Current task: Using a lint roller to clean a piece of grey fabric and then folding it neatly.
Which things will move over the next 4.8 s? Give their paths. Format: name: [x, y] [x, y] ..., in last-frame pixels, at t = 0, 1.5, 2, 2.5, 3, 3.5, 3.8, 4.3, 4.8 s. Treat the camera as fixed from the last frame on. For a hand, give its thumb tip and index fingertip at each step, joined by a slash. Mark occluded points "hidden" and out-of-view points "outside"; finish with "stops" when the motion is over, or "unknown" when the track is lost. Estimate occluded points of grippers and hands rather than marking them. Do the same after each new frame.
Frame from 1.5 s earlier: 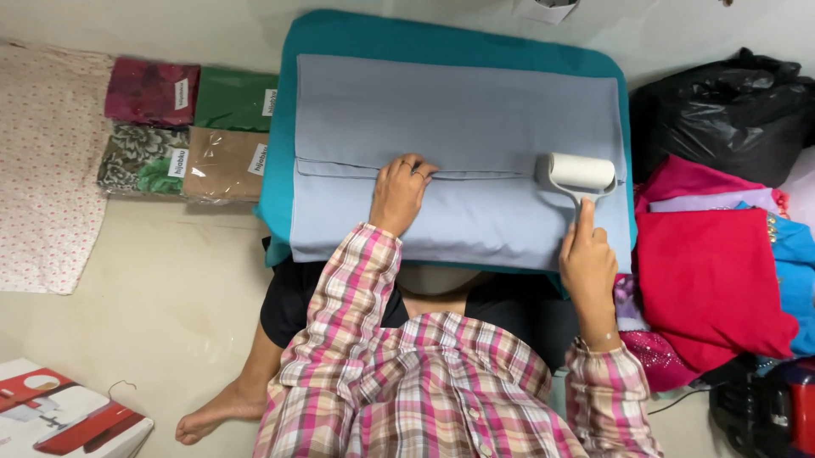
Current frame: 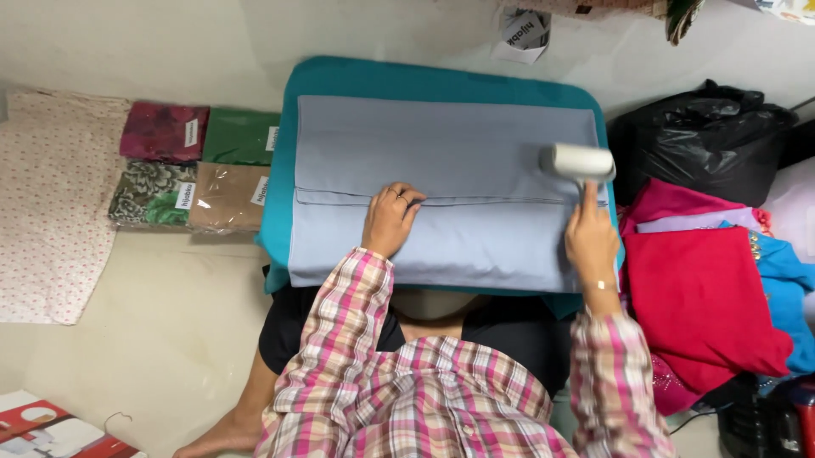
white lint roller: [583, 168] [580, 151] [572, 124] [552, 189] [511, 119] [484, 139] [456, 119] [420, 117] [357, 174]
left hand: [417, 207]/[422, 200] [398, 190]/[399, 183] [334, 182]/[327, 158] [332, 181]/[325, 158] [317, 182]/[319, 159] [320, 182]/[317, 160] [320, 183]/[317, 163] [322, 185]/[319, 172] [313, 186]/[316, 170]
right hand: [577, 206]/[587, 181] [572, 190]/[582, 164] [568, 162]/[577, 137] [549, 232]/[556, 203] [514, 159]/[516, 132] [494, 179]/[494, 152] [463, 162]/[464, 137] [434, 164]/[431, 134] [377, 223]/[369, 187]

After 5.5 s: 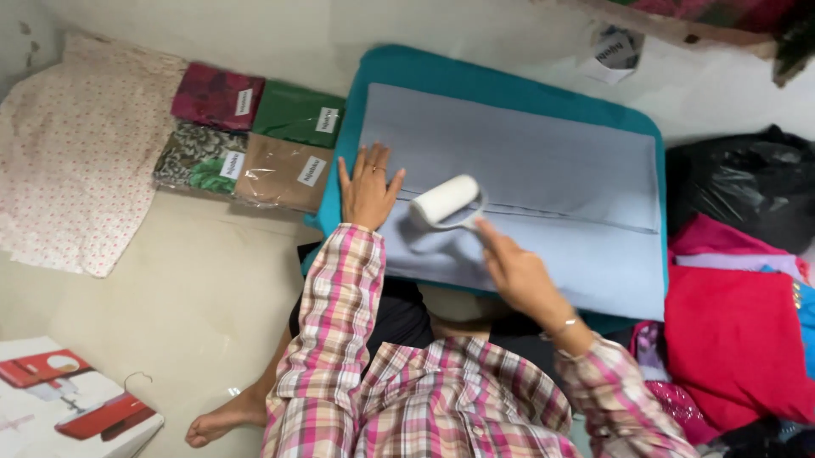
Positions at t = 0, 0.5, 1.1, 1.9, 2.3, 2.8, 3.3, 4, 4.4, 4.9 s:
white lint roller: [450, 206] [582, 186] [808, 153] [808, 153] [808, 153] [808, 153] [808, 153] [808, 153] [780, 163] [782, 142]
grey fabric: [509, 201] [509, 201] [509, 201] [499, 211] [521, 199] [495, 187] [501, 171] [497, 186] stops
left hand: [404, 175]/[391, 149] [402, 181]/[388, 156] [392, 156]/[386, 145] [374, 94]/[366, 92] [374, 41]/[372, 51] [380, 99]/[365, 78] [359, 229]/[340, 218] [346, 233]/[338, 223] [338, 234]/[334, 227] [342, 237]/[340, 241]
right hand: [489, 254]/[483, 216] outside [702, 203]/[700, 191] [651, 155]/[657, 150] [723, 129]/[717, 144] [652, 150]/[660, 145] unknown

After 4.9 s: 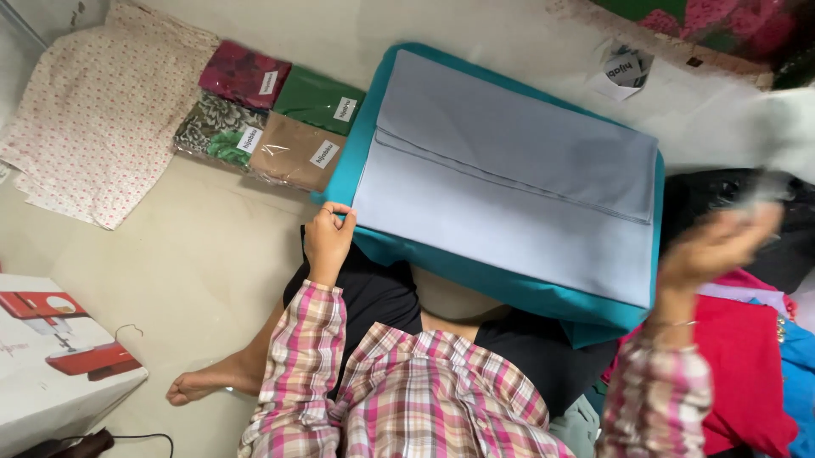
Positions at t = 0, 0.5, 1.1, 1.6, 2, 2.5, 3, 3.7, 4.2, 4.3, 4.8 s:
white lint roller: [779, 142] [396, 177] [408, 175] [457, 183] [484, 204] [527, 225] [563, 244] [650, 221] [638, 275] [646, 243] [637, 298]
left hand: [352, 213]/[349, 217] [352, 213]/[350, 219] [359, 185]/[352, 185] [412, 162]/[415, 154] [423, 179]/[420, 161] [420, 181]/[418, 161] stops
right hand: [736, 220]/[754, 204] [423, 227]/[420, 194] [415, 223]/[420, 192] [449, 237]/[459, 205] [473, 250]/[484, 220] [514, 270]/[526, 247] [552, 288]/[566, 267] [626, 264]/[646, 243] [623, 321]/[642, 298] [628, 289]/[647, 267] [634, 348]/[647, 321]

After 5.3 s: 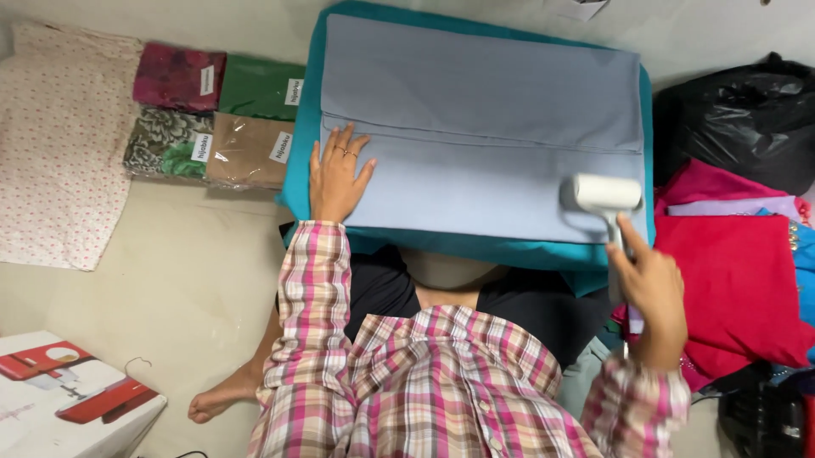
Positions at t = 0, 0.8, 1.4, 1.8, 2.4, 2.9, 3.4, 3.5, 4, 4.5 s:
white lint roller: [607, 200] [572, 245] [703, 151] [782, 93] [787, 71] stops
left hand: [372, 160]/[369, 138] [374, 161]/[368, 140] [375, 159]/[368, 137] [332, 119]/[347, 111] [334, 86]/[332, 83] [329, 51]/[325, 44] [334, 35]/[335, 17] [332, 27]/[338, 12] [329, 18]/[332, 8] [377, 232]/[376, 193]
right hand: [613, 245]/[622, 216] [599, 290]/[598, 260] unknown

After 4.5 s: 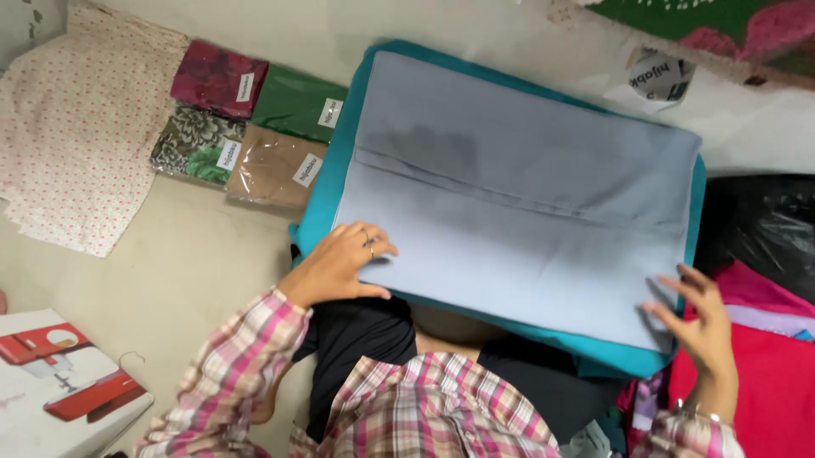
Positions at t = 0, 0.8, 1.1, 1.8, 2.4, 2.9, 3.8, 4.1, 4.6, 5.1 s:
grey fabric: [518, 204] [521, 198] [536, 160] [524, 142] [555, 216] [504, 242] [506, 248] [506, 248] [516, 253] [509, 247]
left hand: [389, 299]/[395, 257] [344, 218]/[348, 213] [375, 74]/[370, 67] [394, 56]/[387, 57] [306, 125]/[313, 110] [363, 141]/[364, 137] [422, 223]/[423, 191] [411, 213]/[405, 175] [386, 172]/[392, 143] [376, 157]/[375, 145]
right hand: [651, 310]/[662, 278] [720, 303]/[718, 287] [738, 173]/[741, 182] [687, 132]/[686, 135] outside [682, 235]/[693, 242] [484, 249]/[497, 216] [636, 249]/[661, 228] [695, 244]/[688, 219] [672, 250]/[677, 240]

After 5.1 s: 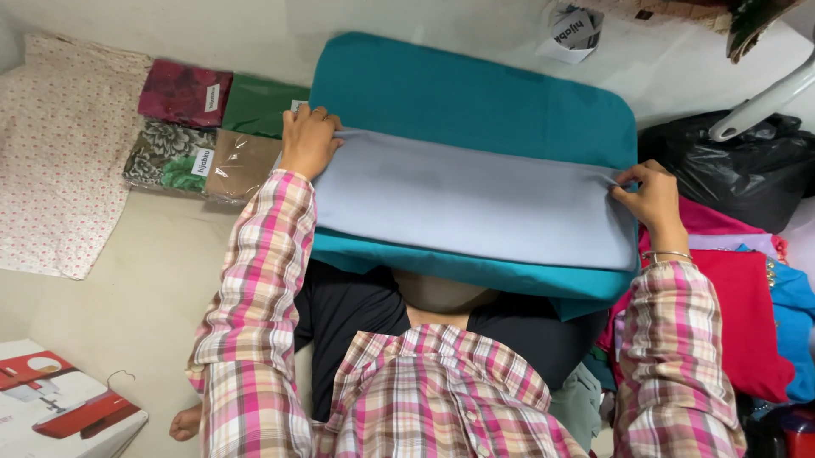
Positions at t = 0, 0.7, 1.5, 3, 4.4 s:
white lint roller: [767, 103] [767, 103] [767, 103] [400, 204] [366, 206]
left hand: [341, 139]/[338, 129] [325, 164]/[304, 151] [371, 167]/[359, 137] [326, 160]/[332, 123] [325, 167]/[337, 121]
right hand: [615, 190]/[618, 180] [624, 206]/[639, 189] [592, 175]/[617, 159] [432, 267]/[422, 221] [360, 271]/[378, 225]

